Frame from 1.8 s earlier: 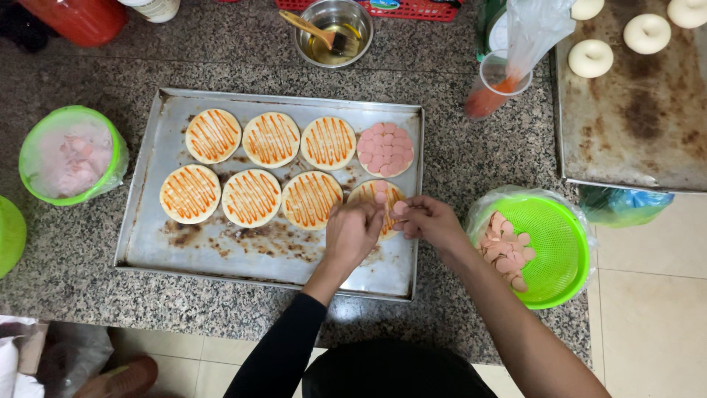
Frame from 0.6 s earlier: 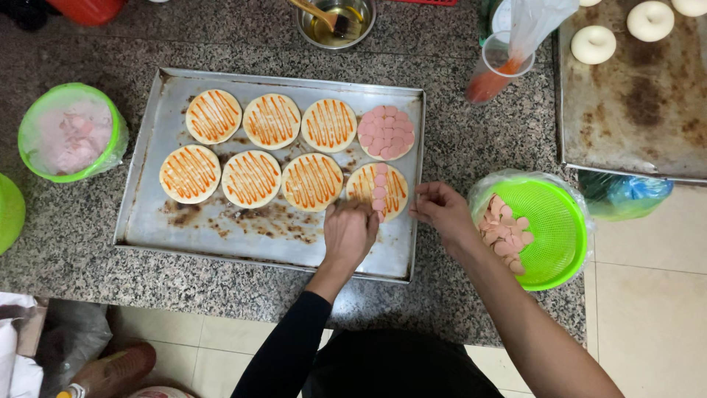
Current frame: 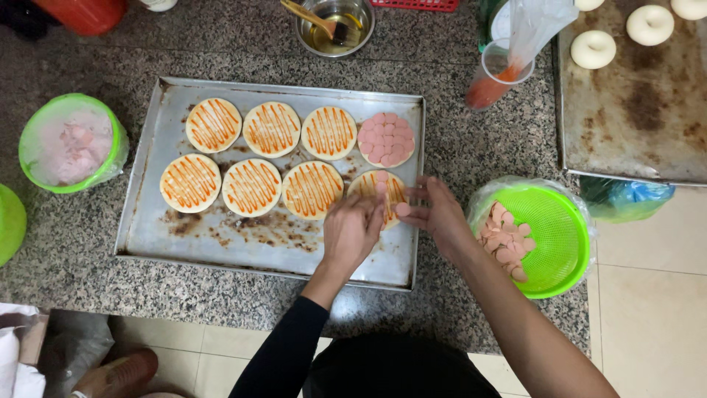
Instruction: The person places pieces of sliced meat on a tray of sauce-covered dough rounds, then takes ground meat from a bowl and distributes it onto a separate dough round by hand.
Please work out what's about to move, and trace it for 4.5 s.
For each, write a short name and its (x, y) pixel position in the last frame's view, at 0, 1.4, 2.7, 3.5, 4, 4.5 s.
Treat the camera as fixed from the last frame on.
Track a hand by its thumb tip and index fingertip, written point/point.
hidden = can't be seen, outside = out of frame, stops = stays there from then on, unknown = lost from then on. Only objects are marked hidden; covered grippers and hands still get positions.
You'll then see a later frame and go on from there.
green plastic colander with sausage slices: (531, 240) (531, 240) (517, 225) (536, 240) (528, 235) (528, 235)
handful of pink sausage slices: (506, 239) (506, 239) (477, 229) (519, 210) (456, 210) (408, 203)
left hand: (381, 209)/(378, 207) (366, 163)/(359, 165) (489, 239)/(482, 200) (554, 234)/(546, 212) (482, 220)/(482, 211) (402, 196)/(401, 189)
right hand: (434, 180)/(416, 181) (429, 148)/(407, 161) (490, 233)/(496, 216) (562, 200)/(538, 203) (478, 191)/(467, 202) (414, 178)/(405, 183)

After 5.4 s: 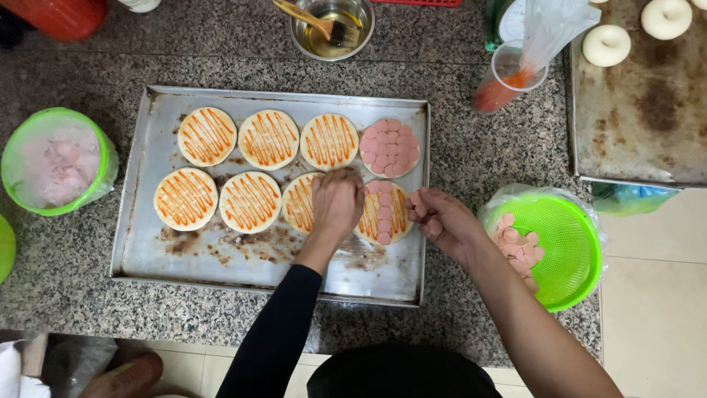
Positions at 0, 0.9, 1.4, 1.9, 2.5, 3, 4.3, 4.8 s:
handful of pink sausage slices: (425, 214) (394, 222) (403, 210) (404, 213) (392, 218) (399, 221) (397, 225) (383, 223)
left hand: (361, 190)/(360, 190) (365, 205)/(356, 207) (365, 202)/(358, 203) (362, 201)/(353, 204) (373, 212)/(366, 211) (332, 209)/(332, 211) (380, 216)/(385, 201) (364, 216)/(366, 208)
right hand: (426, 189)/(417, 197) (390, 209)/(382, 206) (400, 203)/(391, 202) (398, 202)/(391, 203) (391, 201)/(380, 203) (397, 206)/(389, 204) (396, 196)/(380, 209) (381, 215)/(372, 215)

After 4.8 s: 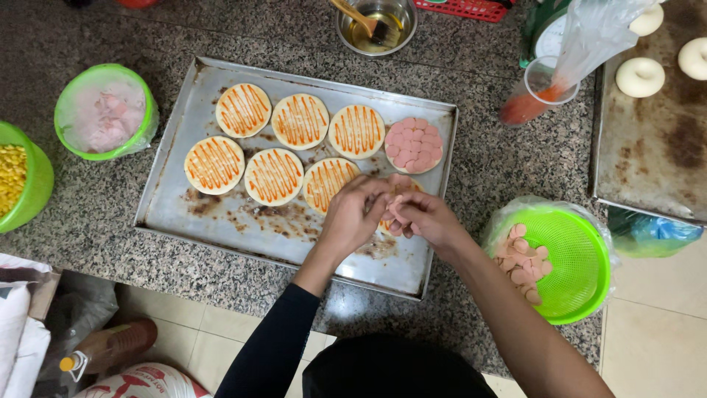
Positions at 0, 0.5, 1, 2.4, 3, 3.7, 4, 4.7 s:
handful of pink sausage slices: (400, 211) (399, 219) (400, 220) (412, 211) (415, 210) (406, 216) (424, 212) (412, 202)
left hand: (383, 200)/(386, 193) (382, 210)/(384, 205) (379, 207)/(374, 207) (356, 203)/(353, 204) (373, 209)/(366, 211) (373, 208)/(369, 210) (380, 223)/(377, 222) (399, 213)/(393, 213)
right hand: (398, 206)/(389, 205) (393, 212)/(388, 212) (392, 207)/(386, 216) (405, 207)/(401, 200) (406, 206)/(401, 202) (402, 206)/(395, 207) (422, 198)/(412, 194) (416, 190)/(406, 178)

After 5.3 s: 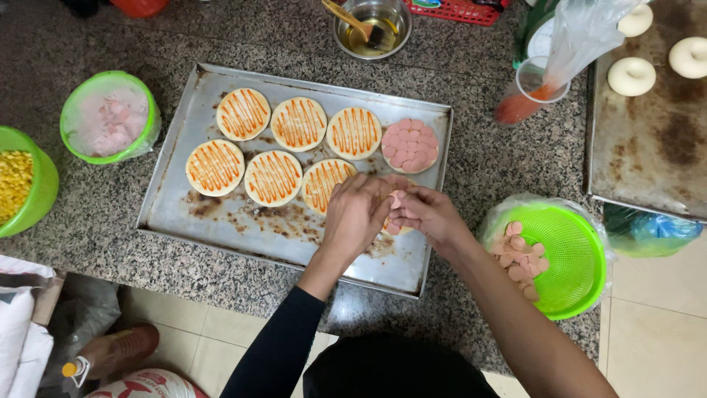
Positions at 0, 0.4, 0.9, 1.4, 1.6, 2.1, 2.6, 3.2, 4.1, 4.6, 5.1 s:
handful of pink sausage slices: (399, 203) (403, 200) (399, 198) (422, 203) (421, 205) (410, 205) (406, 204) (424, 190) (414, 198) (425, 194) (424, 195)
left hand: (387, 202)/(384, 196) (394, 206)/(393, 198) (384, 193)/(378, 196) (387, 223)/(381, 224) (383, 222)/(374, 225) (385, 215)/(378, 204) (391, 197)/(395, 193) (389, 182)/(385, 183) (404, 189)/(409, 181) (376, 186)/(370, 191) (389, 196)/(383, 196)
right hand: (399, 191)/(391, 188) (402, 191)/(396, 191) (407, 191)/(397, 192) (430, 191)/(420, 196) (428, 194)/(419, 198) (418, 195)/(409, 199) (409, 193)/(400, 195) (432, 181)/(425, 185) (418, 187)/(411, 191) (427, 185)/(420, 190) (426, 188)/(420, 193)

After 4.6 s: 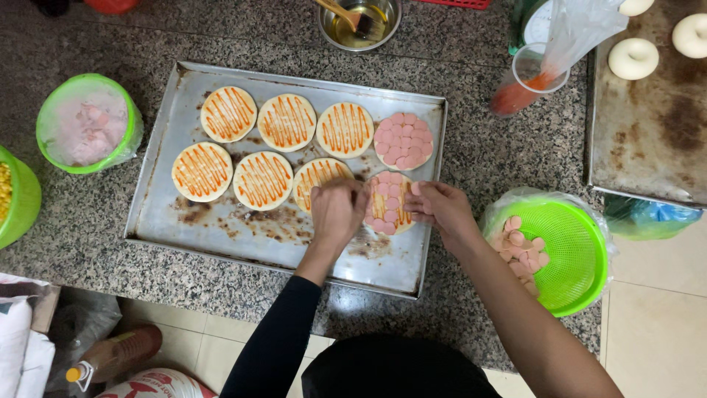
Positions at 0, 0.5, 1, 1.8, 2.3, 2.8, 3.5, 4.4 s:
handful of pink sausage slices: (418, 193) (417, 195) (415, 201) (420, 205) (412, 204) (403, 206) (414, 199) (400, 210)
left hand: (366, 189)/(360, 194) (380, 198)/(375, 198) (381, 194)/(374, 191) (374, 208)/(373, 206) (380, 211)/(375, 196) (391, 203)/(396, 187) (364, 187)/(361, 187) (384, 194)/(375, 197)
right hand: (419, 185)/(413, 189) (419, 188)/(413, 192) (413, 191)/(406, 195) (422, 197)/(412, 188) (415, 197)/(408, 193) (406, 192)/(396, 191) (415, 195)/(414, 187) (398, 197)/(392, 192)

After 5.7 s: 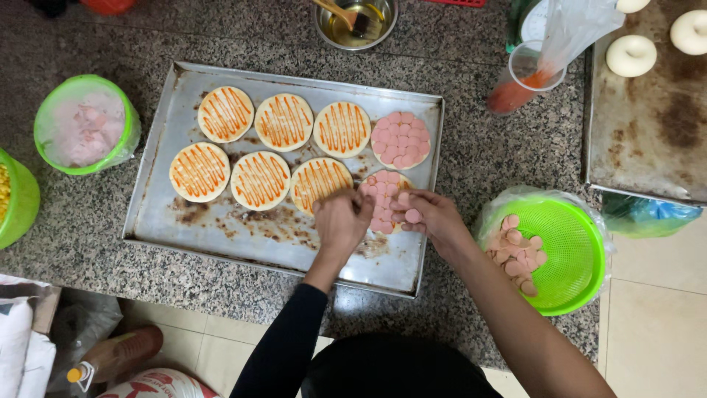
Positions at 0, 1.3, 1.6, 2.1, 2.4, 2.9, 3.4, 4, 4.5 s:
handful of pink sausage slices: (409, 208) (446, 181) (443, 182) (433, 186) (427, 191) (445, 178) (446, 174) (428, 188) (427, 214)
left hand: (371, 200)/(361, 210) (400, 175)/(403, 173) (407, 174)/(404, 164) (408, 175)/(402, 156) (421, 181)/(416, 174) (402, 172)/(399, 173) (415, 185)/(410, 190) (415, 191)/(405, 196) (426, 217)/(416, 220)
right hand: (409, 195)/(399, 195) (450, 180)/(451, 168) (448, 178)/(448, 171) (437, 176)/(430, 180) (433, 177)/(422, 183) (450, 177)/(446, 166) (450, 168)/(445, 168) (435, 183)/(429, 179) (430, 212)/(426, 207)

